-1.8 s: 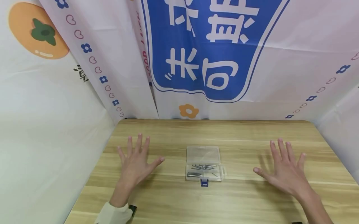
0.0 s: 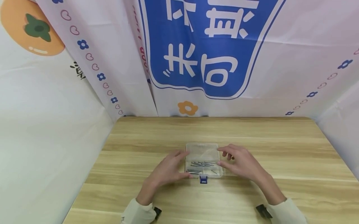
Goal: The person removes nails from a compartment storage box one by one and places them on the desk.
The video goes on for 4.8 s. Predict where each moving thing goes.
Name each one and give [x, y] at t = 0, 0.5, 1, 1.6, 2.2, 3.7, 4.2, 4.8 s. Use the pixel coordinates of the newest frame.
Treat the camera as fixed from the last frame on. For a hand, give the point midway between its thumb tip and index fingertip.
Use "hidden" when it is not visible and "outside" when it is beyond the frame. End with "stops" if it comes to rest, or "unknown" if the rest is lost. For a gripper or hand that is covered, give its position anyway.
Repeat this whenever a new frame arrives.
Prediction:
steel nail: hidden hidden hidden hidden hidden [206, 164] [209, 163] [214, 157]
right hand: [212, 156] [207, 158] [204, 160] [202, 164] [199, 163] [202, 164] [204, 165] [208, 158]

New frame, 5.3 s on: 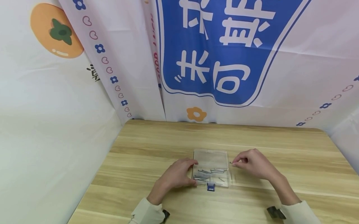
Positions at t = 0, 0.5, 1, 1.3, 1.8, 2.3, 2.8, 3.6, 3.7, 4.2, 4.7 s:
steel nail: [233, 162] [243, 163] [253, 167] [256, 169] [255, 172] hidden hidden hidden hidden hidden hidden
right hand: [228, 164] [238, 165] [248, 168] [250, 171] [247, 174] [242, 170] [232, 166] [216, 170] [215, 170] [212, 171] [210, 171]

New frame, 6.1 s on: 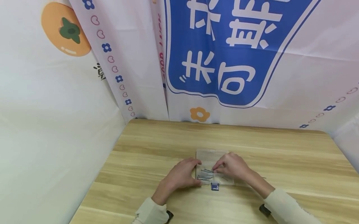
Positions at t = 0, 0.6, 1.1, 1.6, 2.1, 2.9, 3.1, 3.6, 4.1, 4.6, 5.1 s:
steel nail: hidden hidden hidden [218, 172] [218, 172] [220, 170] [221, 167] [233, 163] [246, 166] [253, 170] [257, 174]
right hand: [208, 170] [207, 171] [214, 171] [213, 171] [213, 172] [214, 171] [216, 168] [228, 165] [240, 167] [247, 170] [250, 174]

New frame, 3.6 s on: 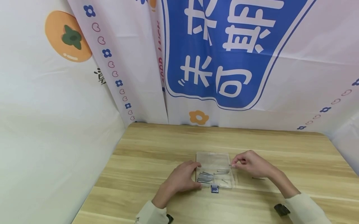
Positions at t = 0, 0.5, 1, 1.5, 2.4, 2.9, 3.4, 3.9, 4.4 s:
steel nail: [232, 165] [244, 168] [252, 172] [256, 175] hidden hidden hidden hidden hidden
right hand: [227, 166] [238, 169] [246, 172] [249, 175] [245, 174] [235, 170] [224, 170] [218, 172] [216, 174]

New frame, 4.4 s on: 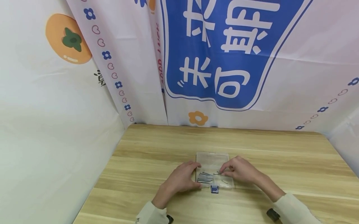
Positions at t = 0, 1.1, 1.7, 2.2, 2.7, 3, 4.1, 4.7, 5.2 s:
steel nail: [219, 174] [220, 173] [222, 170] [234, 164] [246, 169] [251, 171] [258, 174] [257, 175] hidden
right hand: [216, 174] [215, 174] [219, 170] [230, 164] [241, 169] [247, 171] [253, 175] [252, 175] [247, 175]

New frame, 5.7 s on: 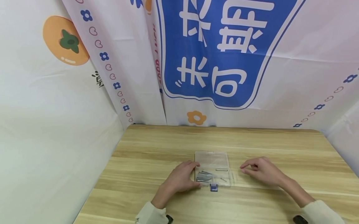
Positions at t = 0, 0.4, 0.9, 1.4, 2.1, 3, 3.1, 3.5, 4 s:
steel nail: [222, 170] [222, 170] [222, 170] [220, 171] [219, 173] [219, 173] [219, 173] [221, 169] [230, 161]
right hand: [236, 170] [228, 170] [221, 171] [218, 172] [213, 173] [213, 173] [213, 173] [215, 170] [223, 163]

